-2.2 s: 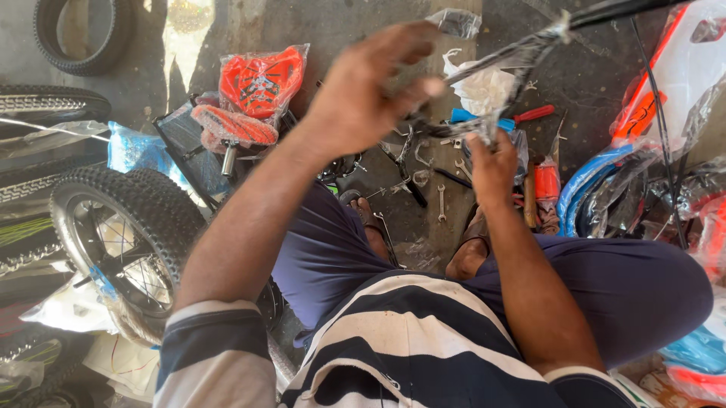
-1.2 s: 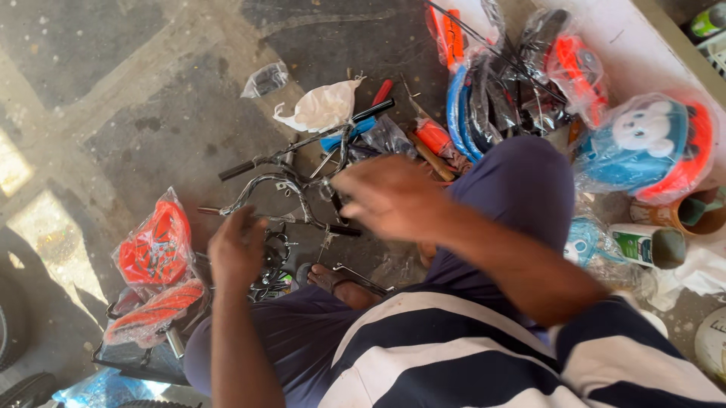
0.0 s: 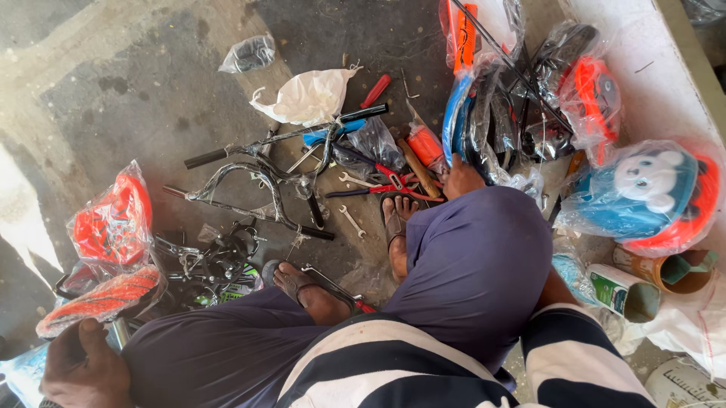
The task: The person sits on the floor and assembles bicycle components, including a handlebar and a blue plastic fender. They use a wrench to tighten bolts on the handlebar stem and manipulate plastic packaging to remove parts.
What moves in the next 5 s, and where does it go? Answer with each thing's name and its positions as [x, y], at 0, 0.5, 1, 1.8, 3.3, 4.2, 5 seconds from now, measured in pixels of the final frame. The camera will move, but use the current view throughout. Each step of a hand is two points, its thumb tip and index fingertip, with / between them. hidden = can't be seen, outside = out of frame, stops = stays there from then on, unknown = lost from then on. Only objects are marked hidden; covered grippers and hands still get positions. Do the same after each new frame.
blue fender in plastic wrap: [456, 119] [543, 67] [310, 203] [226, 247] [210, 288] [148, 332] [225, 297]
left hand: [94, 328]/[88, 325] [102, 317]/[97, 313] [242, 230]/[254, 139] [119, 237]/[92, 193] [197, 225]/[206, 216] [255, 220]/[262, 203] [312, 222]/[285, 200]
right hand: [444, 174]/[454, 158] [535, 102]/[537, 106] [409, 237]/[400, 228] [316, 229]/[332, 193] [335, 199]/[345, 170] [295, 262]/[308, 218] [344, 232]/[342, 211]

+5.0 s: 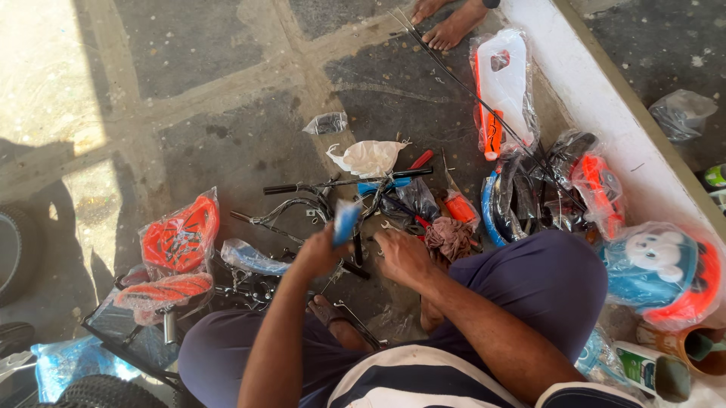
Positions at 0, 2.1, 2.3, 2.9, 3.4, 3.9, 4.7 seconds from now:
blue fender in plastic wrap: [297, 261] [304, 298] stops
second blue fender in plastic wrap: [489, 207] hidden [492, 110] [366, 190] [373, 193] [337, 175] [350, 188]
left hand: [354, 245]/[333, 224] [358, 278]/[350, 251] [365, 243]/[351, 210] [347, 177]/[311, 146] [342, 165]/[329, 157] [268, 128]/[264, 131] [291, 179]/[283, 185]

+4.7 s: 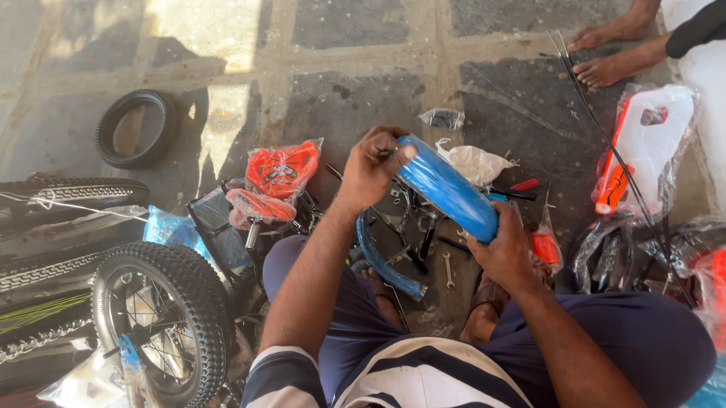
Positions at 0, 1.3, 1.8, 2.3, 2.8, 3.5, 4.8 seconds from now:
second blue fender in plastic wrap: [446, 187] [391, 227] stops
wrapped black fender with red sticker: [588, 255] [588, 255] [582, 245] [637, 157] [445, 169] [445, 190] [441, 193]
left hand: [412, 152]/[400, 156] [402, 277]/[404, 275] [402, 290]/[406, 288] [484, 259]/[486, 243] [469, 167]/[477, 140] [374, 132]/[398, 143] [388, 150]/[408, 146]
right hand: [470, 235]/[492, 204] [645, 249]/[671, 235] [559, 280]/[570, 276] [636, 263]/[640, 245] [463, 250]/[502, 198] [465, 244]/[501, 218] [444, 252]/[488, 218]

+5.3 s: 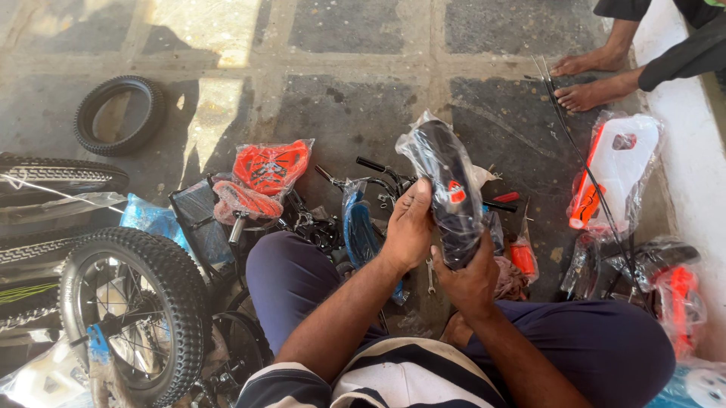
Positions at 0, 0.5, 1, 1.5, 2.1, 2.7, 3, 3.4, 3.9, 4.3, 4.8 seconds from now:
wrapped black fender with red sticker: [448, 190] [417, 164] [422, 172] [427, 198] [411, 226] [365, 261] stops
glossy black fender: [579, 264] [579, 264] [579, 264] [579, 264] [584, 267] [630, 220] [558, 177] [494, 182] [474, 217] [447, 209] [419, 188]
clear plastic fender sleeve: [579, 262] [579, 262] [579, 262] [584, 262] [589, 263] [632, 205] [559, 164] [488, 169] [469, 211] [442, 202] [415, 181]
left hand: [425, 184]/[449, 186] [420, 153]/[427, 143] [416, 136]/[422, 135] [409, 241]/[402, 213] [394, 256]/[390, 239] [557, 280]/[556, 244] [568, 230]/[567, 187] [502, 228]/[509, 209] [500, 266]/[508, 254] [422, 185]/[422, 176] [450, 219]/[451, 211]
right hand: [434, 252]/[482, 224] [423, 264]/[447, 244] [437, 268]/[435, 257] [624, 264]/[641, 262] [555, 298]/[597, 299] [634, 285]/[683, 259] [564, 246]/[624, 195] [504, 244]/[551, 193] [499, 249]/[503, 214] [483, 265]/[492, 226] [460, 270]/[465, 249]

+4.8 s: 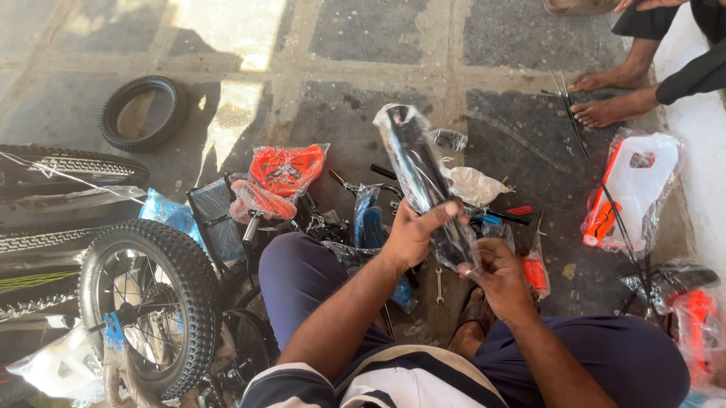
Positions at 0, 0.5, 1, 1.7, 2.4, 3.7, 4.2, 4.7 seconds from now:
glossy black fender: [425, 184] [439, 219] [430, 245] [419, 260] [383, 172] [377, 187] [357, 171] [377, 183]
clear plastic fender sleeve: [422, 176] [438, 213] [429, 237] [419, 231] [377, 161] [371, 175] [350, 164] [346, 164]
left hand: [454, 211]/[456, 204] [456, 273]/[449, 251] [453, 271]/[453, 267] [437, 274]/[445, 268] [386, 193]/[407, 200] [348, 134]/[377, 144] [297, 128]/[328, 128] [283, 126]/[313, 126]
right hand: [463, 268]/[469, 247] [479, 245]/[473, 232] [413, 154]/[371, 114] [408, 335]/[391, 267] [389, 261]/[416, 195] [387, 247]/[392, 218] [427, 209]/[408, 204] [476, 205]/[459, 203]

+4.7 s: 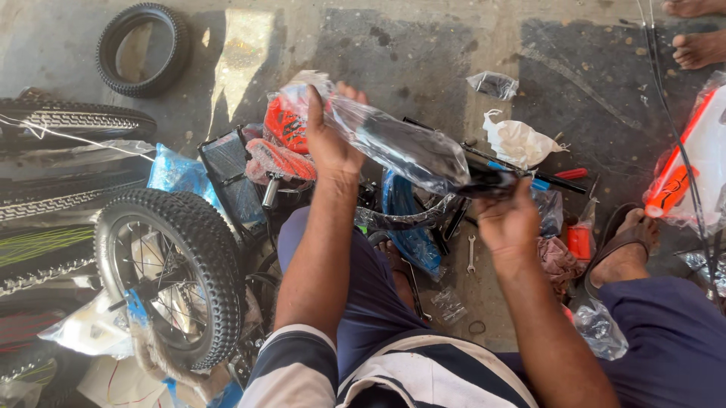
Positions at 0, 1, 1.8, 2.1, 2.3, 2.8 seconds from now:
glossy black fender: [414, 153] [469, 146] [428, 151] [439, 138] [447, 131] [444, 157]
clear plastic fender sleeve: [380, 134] [437, 220] [398, 195] [399, 210] [407, 205] [409, 227]
left hand: [305, 91]/[339, 87] [469, 170]/[470, 158] [424, 115]/[440, 125] [433, 126]/[447, 130] [440, 127]/[453, 128] [440, 158]/[444, 166]
right hand: [530, 178]/[510, 176] [485, 183]/[506, 153] [467, 241]/[469, 238] [458, 246]/[466, 241] [495, 242]/[505, 233] [557, 191]/[565, 184]

